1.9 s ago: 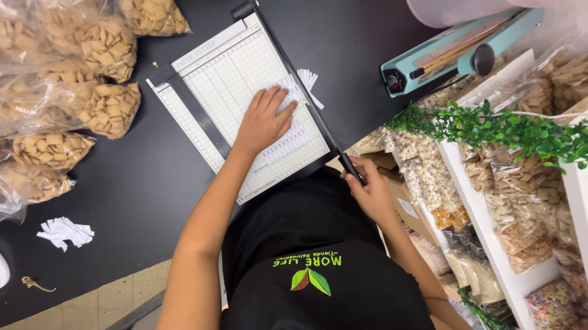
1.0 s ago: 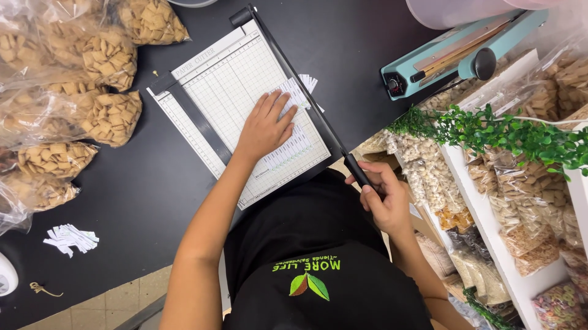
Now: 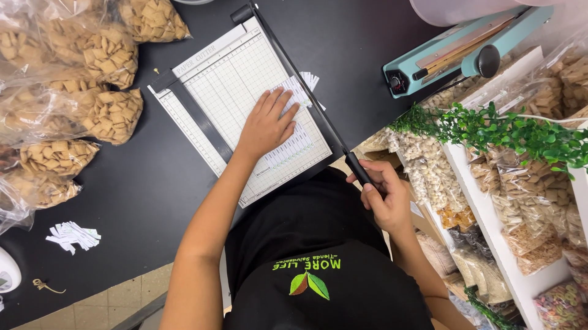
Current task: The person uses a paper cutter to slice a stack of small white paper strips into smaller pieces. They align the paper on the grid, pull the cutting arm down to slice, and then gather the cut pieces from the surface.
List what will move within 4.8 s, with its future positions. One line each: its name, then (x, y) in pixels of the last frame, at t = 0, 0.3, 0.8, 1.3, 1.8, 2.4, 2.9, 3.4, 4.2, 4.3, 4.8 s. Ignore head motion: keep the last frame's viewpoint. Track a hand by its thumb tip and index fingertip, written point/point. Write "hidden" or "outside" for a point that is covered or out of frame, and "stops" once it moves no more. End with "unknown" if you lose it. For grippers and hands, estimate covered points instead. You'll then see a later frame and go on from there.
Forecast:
right hand: (367, 183)/(361, 163) (367, 183)/(361, 164) (367, 183)/(361, 164) (367, 183)/(361, 164) (367, 183)/(361, 163) (367, 183)/(361, 164) (367, 183)/(361, 164) (355, 178)/(352, 162) (366, 193)/(364, 171) (366, 191)/(365, 170) (368, 188)/(365, 170)

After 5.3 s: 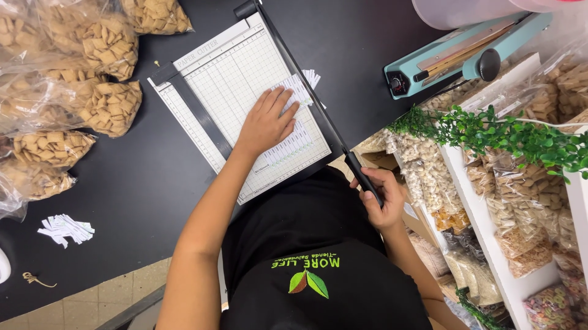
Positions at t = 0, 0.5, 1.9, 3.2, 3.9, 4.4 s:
right hand: (367, 188)/(363, 170) (366, 189)/(363, 170) (367, 189)/(364, 171) (364, 189)/(360, 170) (345, 173)/(346, 159) (366, 185)/(368, 168)

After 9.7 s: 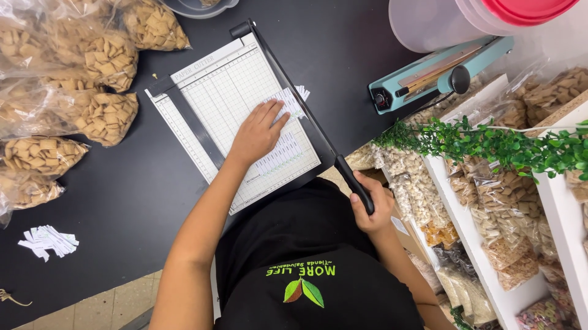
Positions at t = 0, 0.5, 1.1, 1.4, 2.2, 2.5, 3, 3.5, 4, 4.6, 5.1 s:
right hand: (352, 192)/(353, 172) (351, 193)/(353, 172) (326, 190)/(334, 174) (335, 188)/(337, 172) (355, 193)/(351, 172) stops

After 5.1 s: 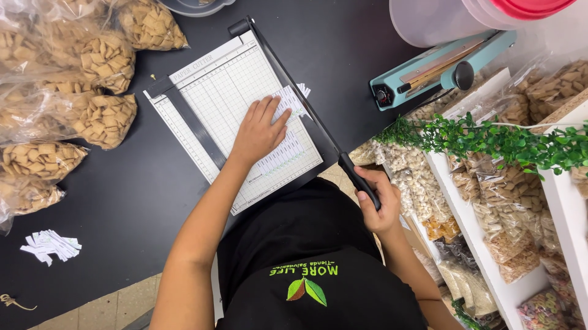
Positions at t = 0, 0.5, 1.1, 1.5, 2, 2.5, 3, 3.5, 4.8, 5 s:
black paper cutter blade arm: (311, 110) (311, 110) (311, 110) (308, 114) (299, 110) (312, 116) stops
right hand: (361, 192)/(356, 171) (361, 193)/(356, 170) (361, 192)/(356, 170) (352, 196)/(350, 173) (333, 189)/(334, 160) (354, 193)/(355, 177) stops

